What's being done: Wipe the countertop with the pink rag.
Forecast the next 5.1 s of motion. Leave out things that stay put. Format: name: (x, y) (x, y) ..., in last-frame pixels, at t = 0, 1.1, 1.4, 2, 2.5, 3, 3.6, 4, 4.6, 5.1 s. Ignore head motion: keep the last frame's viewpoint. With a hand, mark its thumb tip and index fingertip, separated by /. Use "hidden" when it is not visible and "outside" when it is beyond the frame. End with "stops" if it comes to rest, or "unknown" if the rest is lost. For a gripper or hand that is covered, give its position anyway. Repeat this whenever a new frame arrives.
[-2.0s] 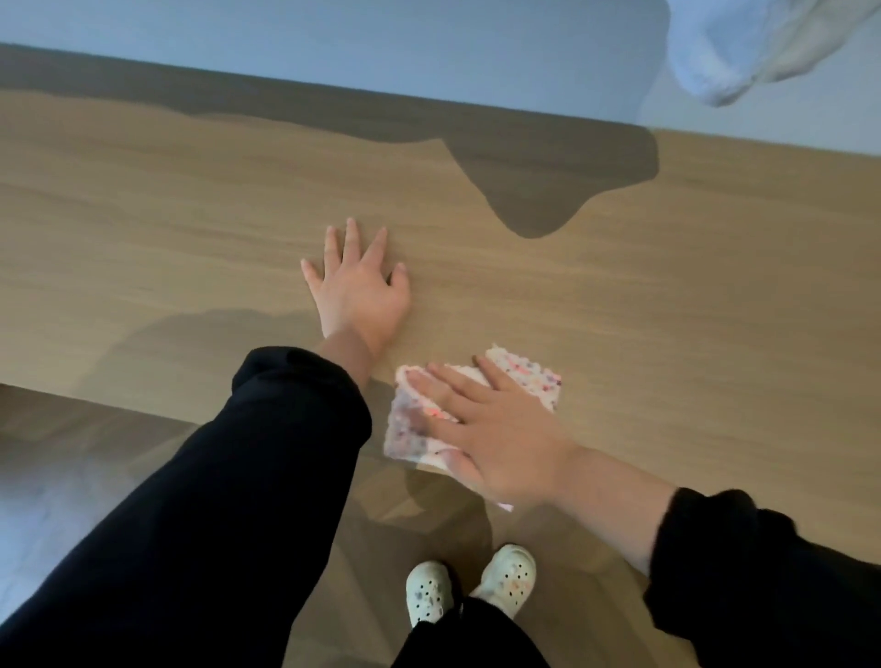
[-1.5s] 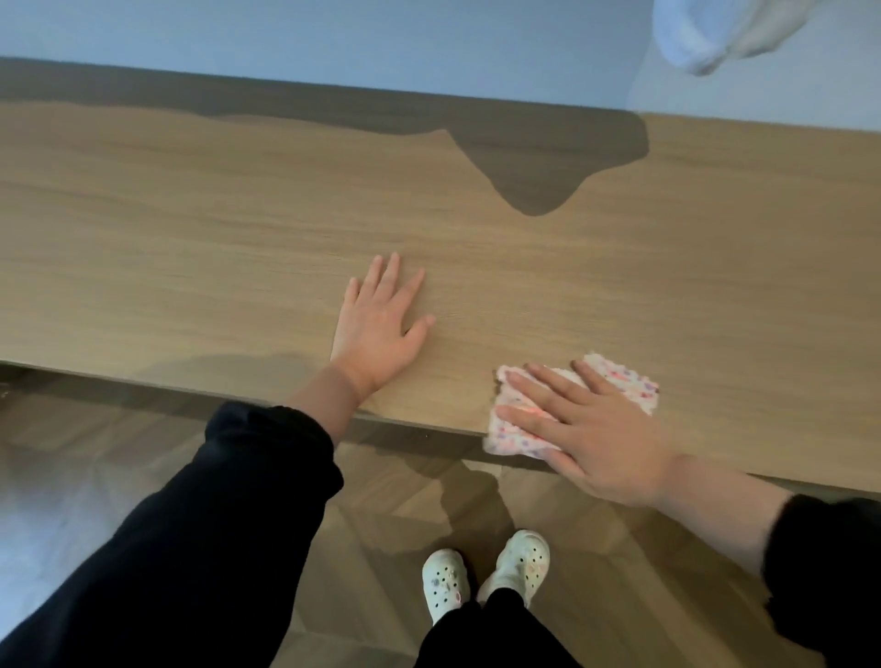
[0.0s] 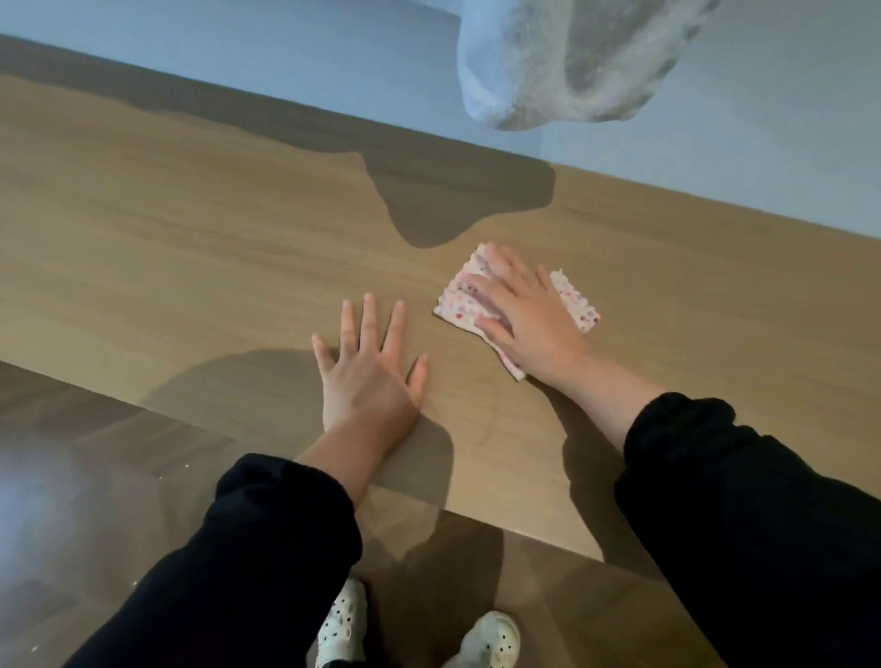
pink patterned rag: (512, 309) (518, 381) (585, 363) (596, 407) (746, 463) (758, 355) (748, 260) (656, 235) (682, 436) (674, 419)
left hand: (421, 351)/(396, 296) (406, 350)/(407, 300) (417, 351)/(408, 300) (415, 347)/(399, 299) (499, 379)/(487, 312) (571, 358)/(545, 304) (575, 360)/(548, 306) (575, 360)/(548, 307) (563, 362)/(546, 311) (568, 362)/(547, 314)
right hand: (483, 317)/(470, 276) (477, 392)/(470, 343) (543, 362)/(548, 314) (547, 398)/(561, 346) (696, 445)/(704, 392) (720, 344)/(726, 301) (714, 249)/(724, 216) (627, 231)/(626, 196) (643, 451)/(623, 389) (632, 419)/(638, 365)

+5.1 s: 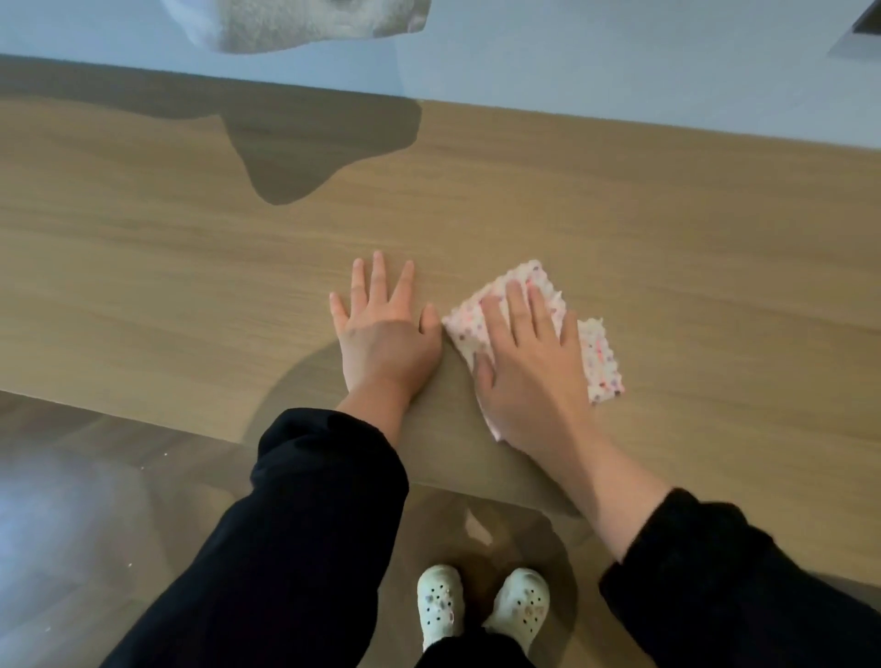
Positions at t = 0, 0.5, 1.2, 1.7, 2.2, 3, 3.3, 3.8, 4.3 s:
pink patterned rag: (531, 347) (563, 351) (691, 398) (700, 439) (669, 310) (713, 202) (614, 172) (701, 231) (807, 211)
left hand: (425, 302)/(405, 256) (414, 301)/(407, 262) (563, 391)/(540, 331) (564, 394)/(540, 333) (562, 389)/(540, 329) (554, 256)/(518, 211) (554, 258)/(516, 215) (562, 265)/(535, 219) (674, 267)/(650, 217)
right hand: (486, 351)/(499, 297) (514, 347)/(540, 292) (641, 398)/(652, 336) (657, 438)/(660, 371) (627, 310)/(632, 256) (672, 199)/(677, 159) (581, 169)/(578, 131) (665, 224)/(676, 180) (769, 200)/(791, 160)

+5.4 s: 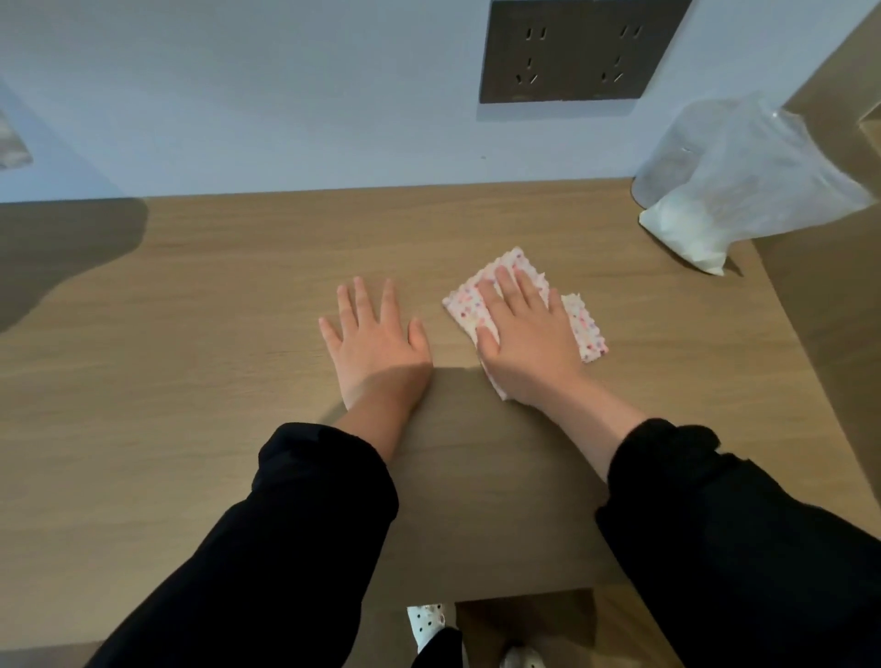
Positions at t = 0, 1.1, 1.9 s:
pink patterned rag: (522, 322) (764, 355) (733, 491)
left hand: (410, 316)/(383, 275) (497, 416)/(478, 362) (481, 471)/(472, 417)
right hand: (485, 321)/(489, 273) (728, 343)/(745, 302) (692, 463)/(740, 422)

